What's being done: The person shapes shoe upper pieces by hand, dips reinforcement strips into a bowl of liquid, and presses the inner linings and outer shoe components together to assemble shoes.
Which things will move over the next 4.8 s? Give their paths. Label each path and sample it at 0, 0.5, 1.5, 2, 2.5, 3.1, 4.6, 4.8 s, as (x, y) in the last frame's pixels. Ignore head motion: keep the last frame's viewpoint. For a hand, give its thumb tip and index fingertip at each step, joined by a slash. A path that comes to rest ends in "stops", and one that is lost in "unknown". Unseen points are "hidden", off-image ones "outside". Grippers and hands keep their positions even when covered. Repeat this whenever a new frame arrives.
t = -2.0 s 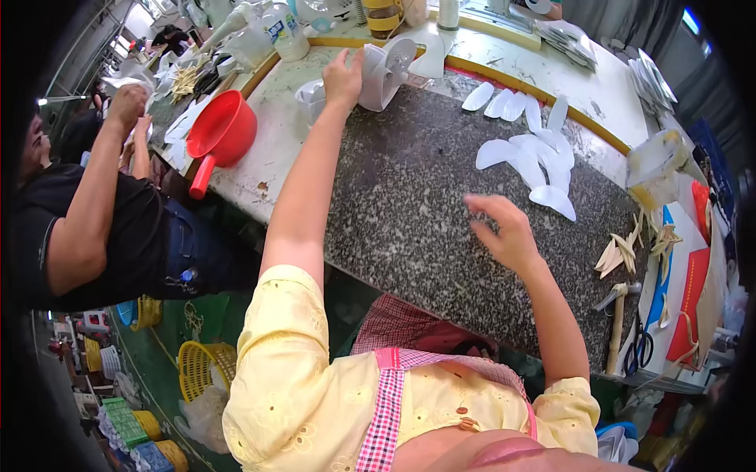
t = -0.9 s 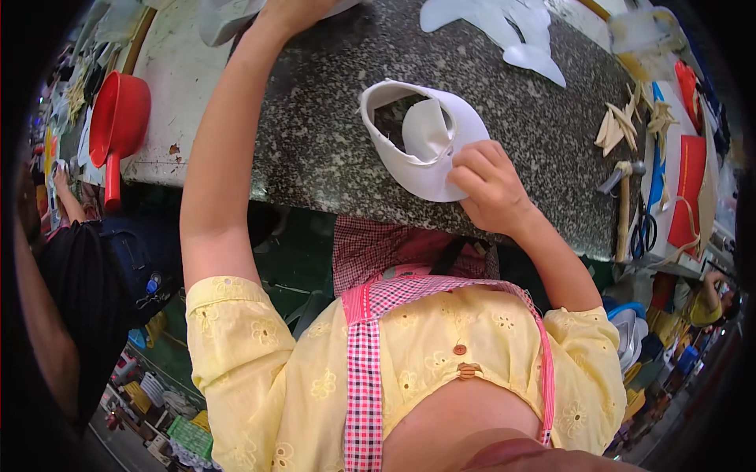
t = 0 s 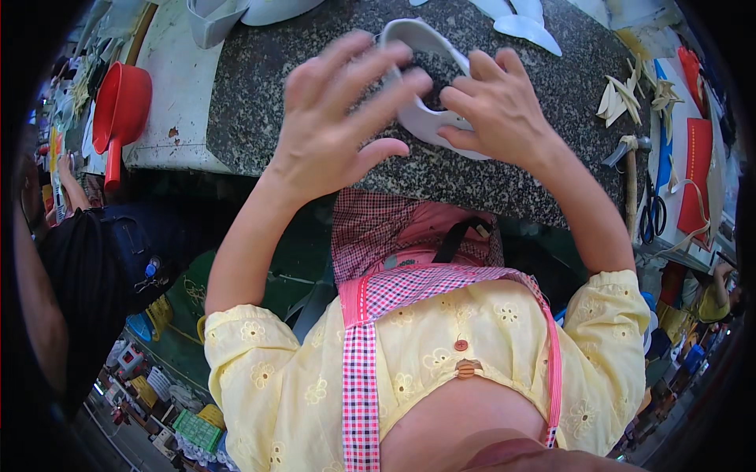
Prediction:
white shoe upper: (430, 94) (461, 122) (455, 175) (508, 74) (473, 29) (434, 69) (497, 97) (482, 99)
left hand: (398, 125)/(407, 80) (406, 125)/(448, 95) (419, 251)/(439, 175) (415, 74)/(411, 66) (414, 32)/(388, 41) (347, 8)/(372, 19) (449, 67)/(445, 60) (401, 45)/(414, 51)
right hand: (448, 129)/(459, 112) (577, 84)/(542, 54) (491, 169)/(512, 170) (565, 69)/(588, 84) (527, 72)/(491, 49) (520, 94)/(502, 61) (504, 74)/(502, 70) (521, 91)/(506, 79)

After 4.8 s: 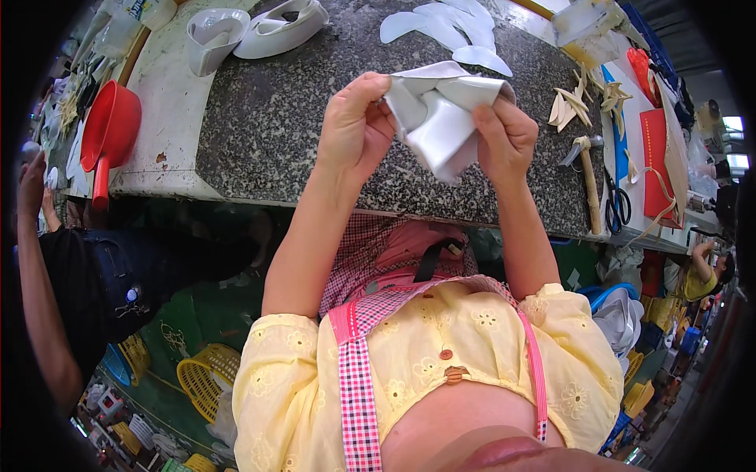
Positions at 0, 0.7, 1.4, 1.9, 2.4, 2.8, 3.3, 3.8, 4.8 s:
white shoe upper: (444, 116) (460, 103) (463, 98) (431, 87) (432, 113) (437, 115) (428, 117) (451, 92) (438, 88)
left hand: (378, 75)/(388, 80) (423, 98)/(422, 81) (423, 102)/(431, 93) (391, 150)/(424, 119) (390, 161)/(412, 136) (395, 164)/(412, 142) (402, 170)/(414, 145) (423, 164)/(417, 162) (407, 155)/(405, 152)
right hand: (475, 105)/(462, 98) (491, 114)/(471, 98) (515, 108)/(507, 79) (441, 132)/(432, 114) (441, 164)/(436, 150) (445, 168)/(435, 147) (440, 181)/(439, 167) (447, 164)/(442, 148) (438, 158)/(437, 152)

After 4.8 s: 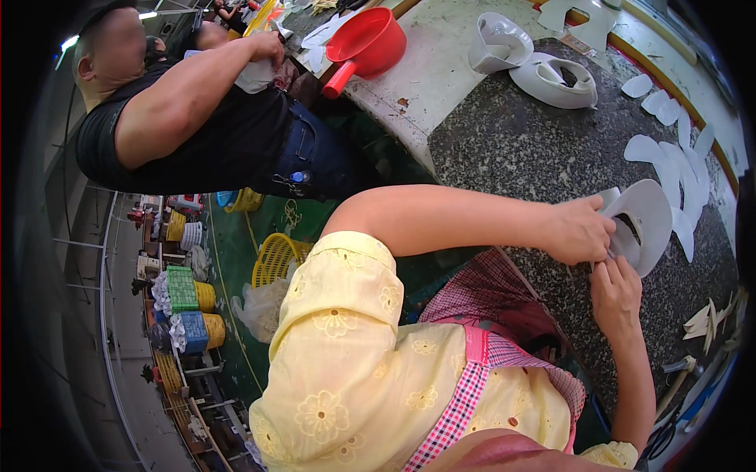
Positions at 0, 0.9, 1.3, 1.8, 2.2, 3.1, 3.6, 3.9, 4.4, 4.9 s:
white shoe upper: (638, 224) (638, 237) (643, 235) (581, 170) (585, 176) stops
white reinforcement strip: hidden hidden hidden (709, 140) (701, 142) (529, 42) (365, 46) (370, 43) stops
left hand: (582, 257)/(582, 254) (642, 240)/(641, 212) (646, 229)/(653, 196) (538, 196)/(565, 157) (502, 156)/(522, 129) (476, 54)/(478, 51) (357, 44)/(360, 45) (364, 45)/(366, 41) (369, 47)/(371, 45) (369, 46)/(380, 46)
right hand: (599, 279)/(601, 274) (665, 255)/(659, 240) (674, 250)/(664, 240) (684, 183)/(686, 176) (706, 148)/(711, 153) (594, 78)/(585, 64) (675, 145)/(666, 137) (681, 164)/(674, 157) (680, 166)/(673, 161) (676, 168)/(668, 164)

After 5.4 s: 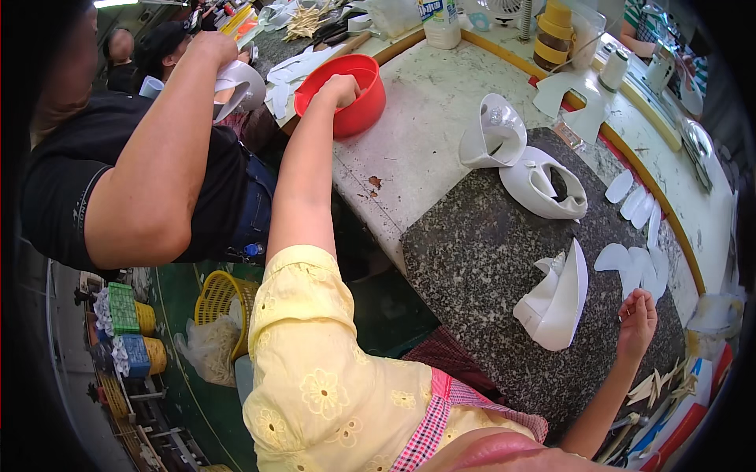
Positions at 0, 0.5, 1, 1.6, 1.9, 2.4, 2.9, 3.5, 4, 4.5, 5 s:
white shoe upper: (554, 299) (554, 299) (554, 299) (554, 299) (554, 299) (554, 299) (554, 299) (561, 299) (541, 295) (545, 300) (542, 323)
white reinforcement strip: (351, 95) (352, 93) (347, 85) (347, 102) (474, 301) (570, 442) (573, 435) (602, 417) (578, 446) (548, 385) (551, 357)
left hand: (349, 99)/(362, 97) (350, 93)/(351, 89) (333, 81)/(332, 77) (326, 97)/(327, 93) (432, 280)/(435, 276) (540, 413)/(547, 413) (532, 401)/(543, 402) (533, 306)/(563, 299) (523, 347)/(542, 338) (516, 350)/(532, 340) (506, 366)/(532, 348)
right hand: (642, 299)/(636, 293) (642, 295)/(637, 288) (650, 327)/(645, 319) (631, 374)/(625, 364) (510, 403)/(501, 394) (583, 419)/(566, 398) (551, 424)/(581, 394) (600, 413)/(604, 410) (577, 448)/(600, 423) (549, 366)/(554, 356) (569, 340)/(573, 334)

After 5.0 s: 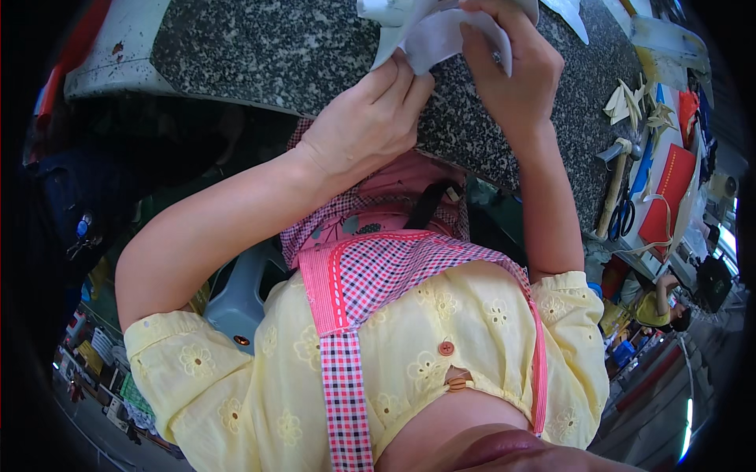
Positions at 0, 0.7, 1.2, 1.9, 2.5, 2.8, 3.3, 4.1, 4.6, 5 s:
white shoe upper: (408, 21) (402, 32) (401, 28) (399, 28) (396, 25) (393, 24) (400, 13) (428, 15) (434, 3) outside
white reinforcement strip: (451, 31) (443, 38) (435, 40) (442, 46) (432, 37) (428, 36) (434, 29) (457, 27) (471, 22) (474, 22)
left hand: (394, 110)/(418, 65) (386, 116)/(395, 80) (383, 117)/(390, 87) (372, 115)/(387, 80) (378, 108)/(377, 103) (375, 107)/(375, 102) (397, 79)/(405, 56) (402, 70)/(416, 46) (421, 46)/(448, 23) (400, 48)/(439, 22)
right hand: (472, 18)/(471, 4) (469, 27)/(470, 2) (467, 26)/(469, 6) (468, 32)/(466, 15) (464, 20)/(465, 5) (458, 20)/(461, 7) (458, 21)/(457, 7) (490, 21)/(486, 13) (482, 23)/(488, 16) (496, 19)/(495, 10)

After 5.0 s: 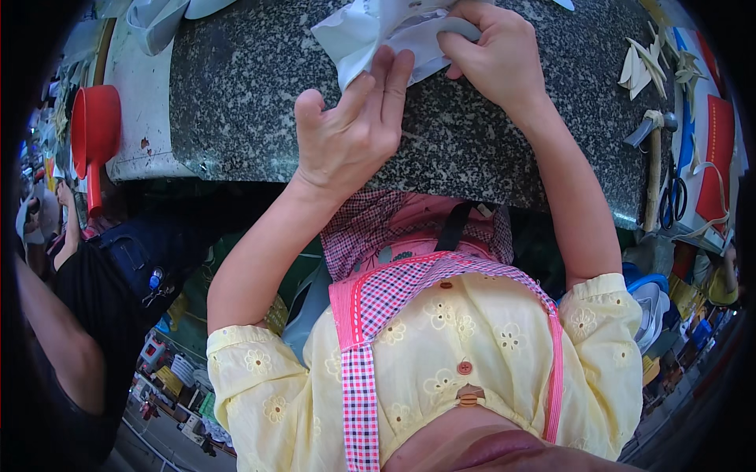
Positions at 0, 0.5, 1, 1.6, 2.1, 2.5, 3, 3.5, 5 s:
white shoe upper: (378, 31) (376, 35) (380, 24) (392, 31) (404, 22) (411, 27) (423, 18) (424, 30) (426, 106)
white reinforcement strip: (428, 40) (420, 47) (416, 44) (424, 51) (428, 44) (447, 47) (436, 43) (418, 57) hidden
left hand: (368, 95)/(394, 55) (365, 98)/(394, 61) (361, 100)/(384, 66) (370, 117)/(392, 73) (400, 92)/(414, 63) (398, 105)/(410, 74) (400, 93)/(412, 72) (386, 108)/(399, 81) (397, 133)/(429, 87)
right hand: (448, 27)/(446, 16) (444, 33)/(453, 29) (441, 28)/(446, 36) (447, 45)/(458, 48) (453, 40)/(463, 46) (456, 40)/(472, 47) (450, 100)/(447, 46) (443, 118)/(433, 76) (459, 96)/(449, 85)

